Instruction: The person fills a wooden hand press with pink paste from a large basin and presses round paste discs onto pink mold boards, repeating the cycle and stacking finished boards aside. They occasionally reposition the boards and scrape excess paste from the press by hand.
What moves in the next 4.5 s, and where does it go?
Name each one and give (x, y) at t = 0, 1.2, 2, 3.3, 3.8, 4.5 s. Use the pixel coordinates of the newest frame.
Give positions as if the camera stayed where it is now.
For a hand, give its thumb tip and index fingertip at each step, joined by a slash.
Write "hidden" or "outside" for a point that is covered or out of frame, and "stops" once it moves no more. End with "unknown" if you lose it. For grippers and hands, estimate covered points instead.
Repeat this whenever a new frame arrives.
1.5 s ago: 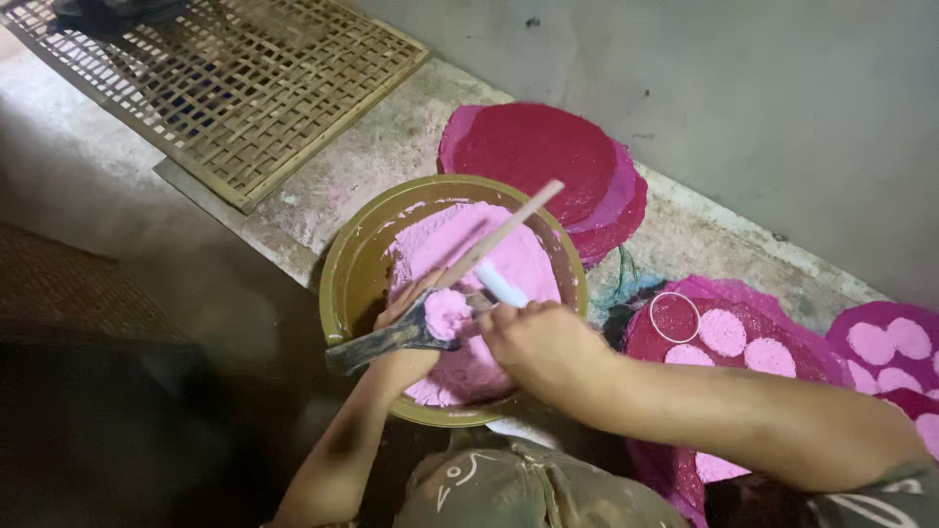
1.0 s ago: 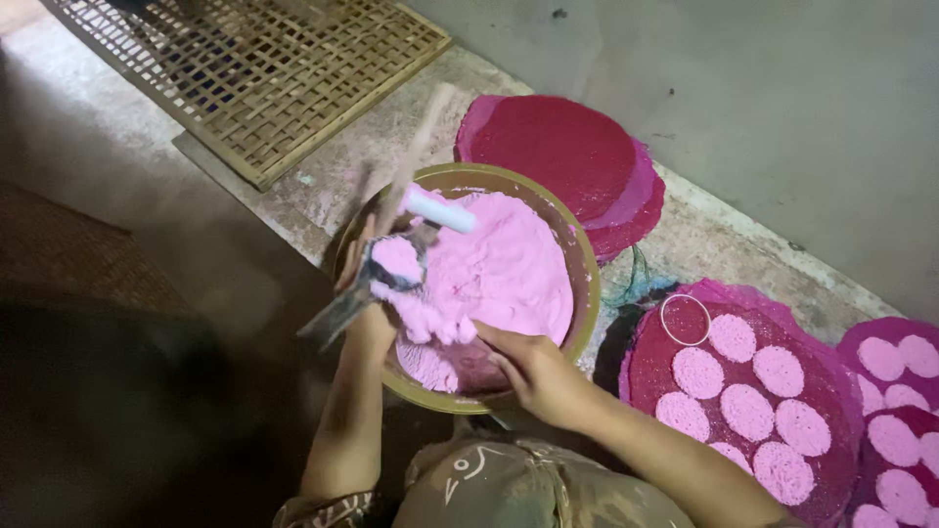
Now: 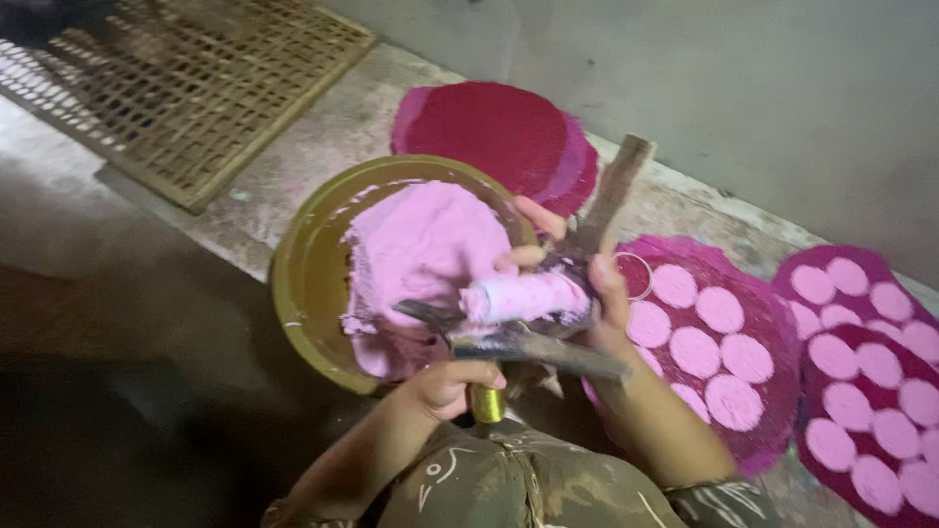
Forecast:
wooden hand press with brass nozzle: (531, 305) (788, 465) (877, 446) (527, 217) stops
white ring mold: (629, 276) (629, 276) (620, 368) hidden hidden hidden
dark red mesh sheet with eight paste discs: (694, 349) (699, 350) (721, 353) (711, 353) (674, 353) (671, 361)
left hand: (492, 377)/(522, 352) (621, 288)/(616, 274) (648, 415)/(622, 332) (589, 365)/(600, 343) (603, 326)/(596, 299) (608, 321)/(608, 296)
right hand: (601, 268)/(536, 213) outside/(785, 500) (806, 491)/(834, 445) (682, 260)/(699, 237) (797, 393)/(805, 396) (780, 374)/(800, 385)

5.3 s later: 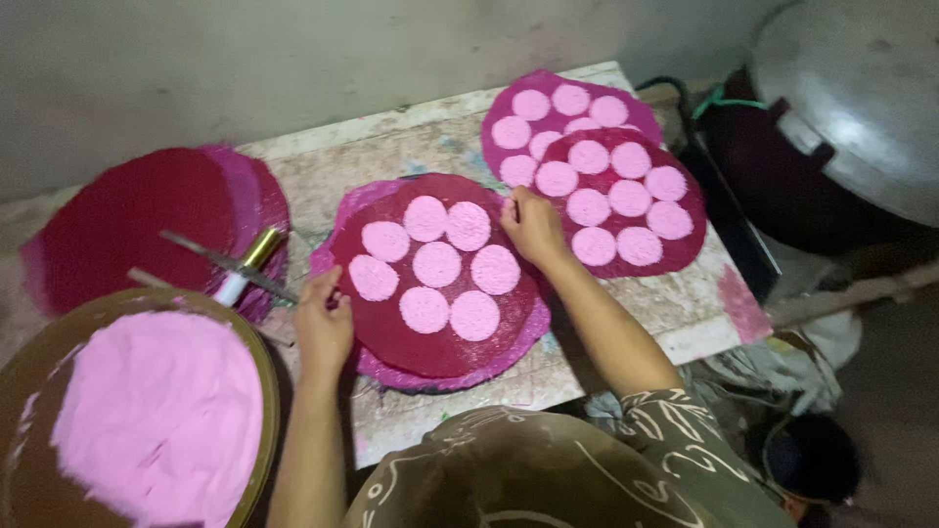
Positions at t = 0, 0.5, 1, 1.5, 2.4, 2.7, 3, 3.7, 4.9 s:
wooden hand press with brass nozzle: (235, 280) (235, 280) (235, 280) (235, 280) (235, 280) (235, 280) (235, 277) (424, 154) (386, 289)
white ring mold: hidden hidden hidden hidden (337, 379) (335, 385) (319, 406) (382, 321) (376, 319)
dark red mesh sheet with eight paste discs: (431, 273) (586, 242) (646, 272) stops
magenta round mesh sheet: hidden (436, 285) (436, 285) (440, 285) (439, 257) stops
left hand: (346, 295)/(341, 263) (496, 219)/(508, 184) (588, 216)/(594, 188) (351, 332)/(327, 322) (382, 372)/(374, 350) (345, 412)/(341, 402) (336, 430)/(331, 425) (377, 344)/(372, 323) (245, 272)/(253, 264)
right hand: (507, 201)/(516, 201) (705, 222)/(714, 222) (750, 266)/(756, 267) (525, 317)/(523, 310) (497, 236)/(526, 191) (307, 318)/(290, 269) (225, 331)/(219, 266) (407, 263)/(400, 202) (394, 280)/(435, 326)

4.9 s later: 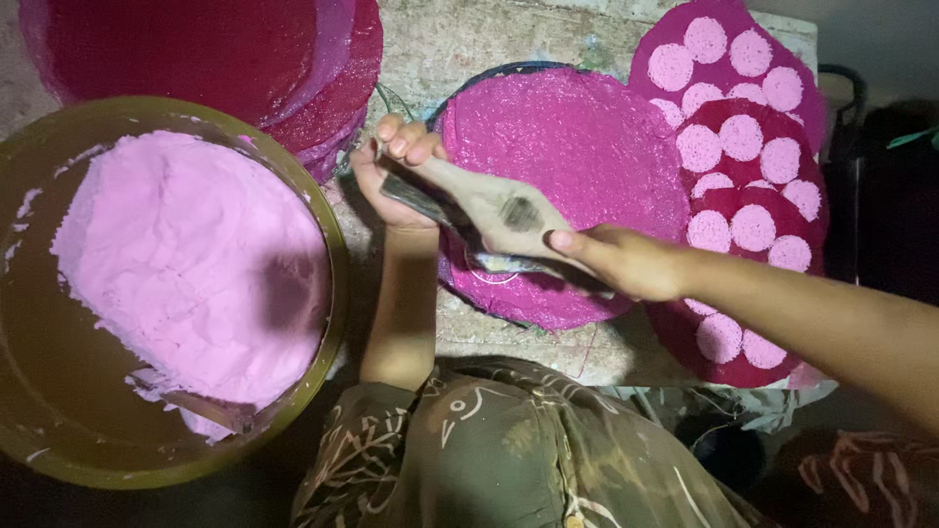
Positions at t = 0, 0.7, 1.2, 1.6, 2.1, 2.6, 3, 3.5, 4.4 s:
wooden hand press with brass nozzle: (502, 220) (498, 216) (511, 209) (501, 201) (632, 198) (649, 195) (586, 184) (488, 157) (483, 163)
white ring mold: (493, 260) (493, 260) (493, 260) (493, 260) (504, 253) (493, 185) (491, 191) (490, 205) (490, 205)
left hand: (370, 148)/(385, 142) (376, 117)/(398, 128) (399, 122)/(421, 131) (394, 124)/(418, 120) (507, 290)/(500, 208) (491, 202)/(482, 137) (484, 175)/(465, 126) (342, 78)/(387, 94) (355, 71)/(394, 100)
right hand: (561, 236)/(562, 292) (547, 244)/(547, 257) (567, 237)/(564, 250) (560, 244)/(552, 223) (693, 273)/(635, 243) (712, 273)/(647, 233) (646, 245)/(607, 240) (548, 168)/(557, 199) (537, 175)/(541, 190)

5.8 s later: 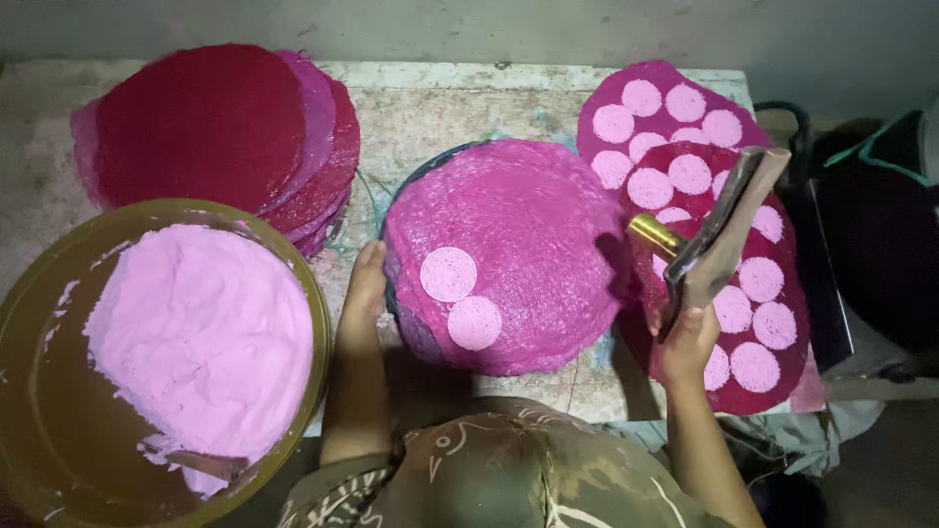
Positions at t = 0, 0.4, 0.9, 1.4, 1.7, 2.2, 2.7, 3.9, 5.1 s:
wooden hand press with brass nozzle: (698, 257) (704, 277) (717, 293) (718, 290) (702, 288) (692, 286) (447, 478) outside outside
small paste spatula: (207, 465) (207, 465) (207, 465) (207, 465) (207, 465) (207, 465) (207, 465) (137, 466) (165, 425)
white ring mold: (448, 274) (448, 274) (448, 274) (448, 274) (520, 278) (462, 249) (453, 253) stops
magenta round mesh sheet: (509, 255) (527, 240) (538, 224) (523, 216) stops
dark round turntable tray: (500, 257) (514, 251) (523, 240) (514, 228) stops
left hand: (384, 228)/(388, 222) (434, 326)/(434, 310) (464, 321)/(466, 300) (493, 321)/(443, 275) (524, 313)/(509, 237) (485, 285)/(445, 209) (456, 470)/(481, 412) outside outside
right hand: (701, 310)/(674, 287) (709, 328)/(680, 298) (721, 343)/(691, 312) (718, 339)/(686, 316) (703, 338)/(677, 311) (676, 336)/(660, 317) (515, 456)/(493, 403) (151, 492)/(156, 467) (145, 450)/(108, 462)

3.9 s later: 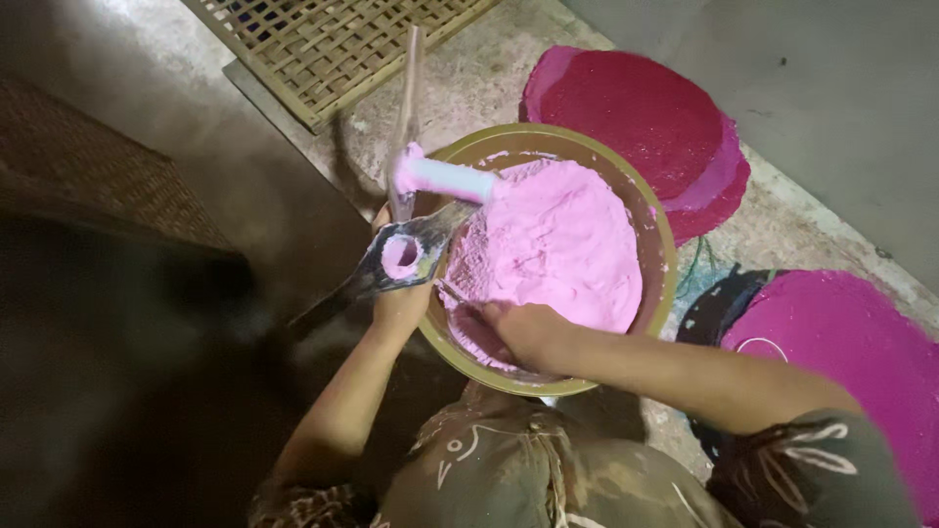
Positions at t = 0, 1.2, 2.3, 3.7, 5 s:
wooden hand press with brass nozzle: (409, 232) (458, 248) (504, 274) (469, 219) (703, 358)
small paste spatula: (462, 299) (599, 315) (557, 295) (587, 275) hidden
left hand: (440, 249)/(427, 227) (481, 258)/(460, 223) (502, 290)/(515, 260) (498, 237)/(488, 219) (616, 394)/(626, 397)
right hand: (492, 332)/(494, 317) (651, 336)/(606, 317) (647, 343)/(618, 298) (650, 314)/(632, 276) (886, 368)/(841, 263)

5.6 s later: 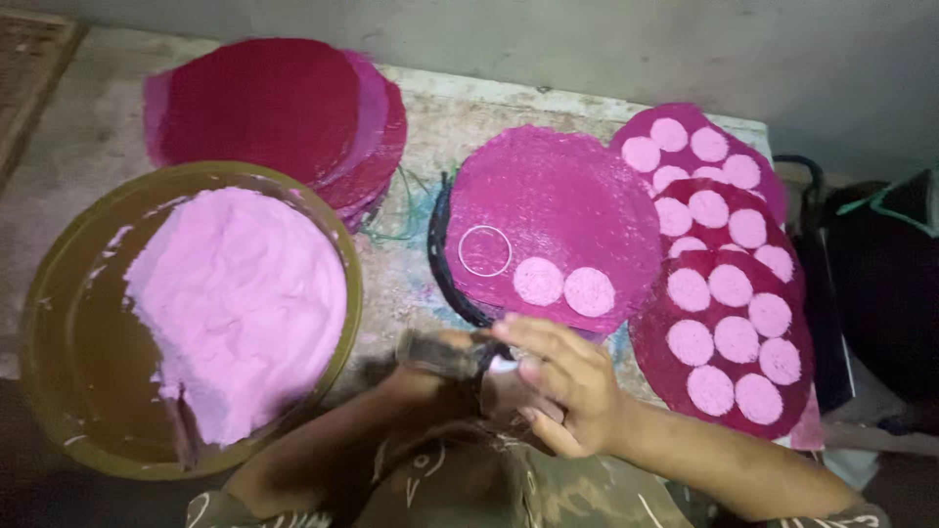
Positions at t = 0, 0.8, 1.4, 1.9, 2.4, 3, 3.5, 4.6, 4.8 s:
wooden hand press with brass nozzle: (499, 375) (694, 311) (685, 301) (580, 293) (564, 242) (528, 235) (527, 223) (546, 233) (612, 239)
white ring mold: (484, 251) (484, 251) (513, 271) (517, 274) (517, 274) (517, 274) (517, 274) (517, 274) (524, 269)
magenta round mesh sheet: (555, 232) (548, 228) (543, 211) stops
left hand: (504, 409)/(517, 371) (449, 227)/(459, 219) (521, 303)/(491, 230) (526, 239)/(533, 203) (474, 188)/(483, 172) (447, 177)/(456, 178) (451, 147)/(461, 158) (483, 188)/(487, 173) (523, 294)/(523, 222)
right hand: (526, 409)/(527, 360) (660, 385)/(645, 331) (650, 367)/(635, 312) (641, 340)/(577, 337) (623, 262)/(609, 312) (569, 251)/(583, 307) (566, 250)/(569, 268) (598, 278)/(576, 268) (657, 300)/(621, 284)

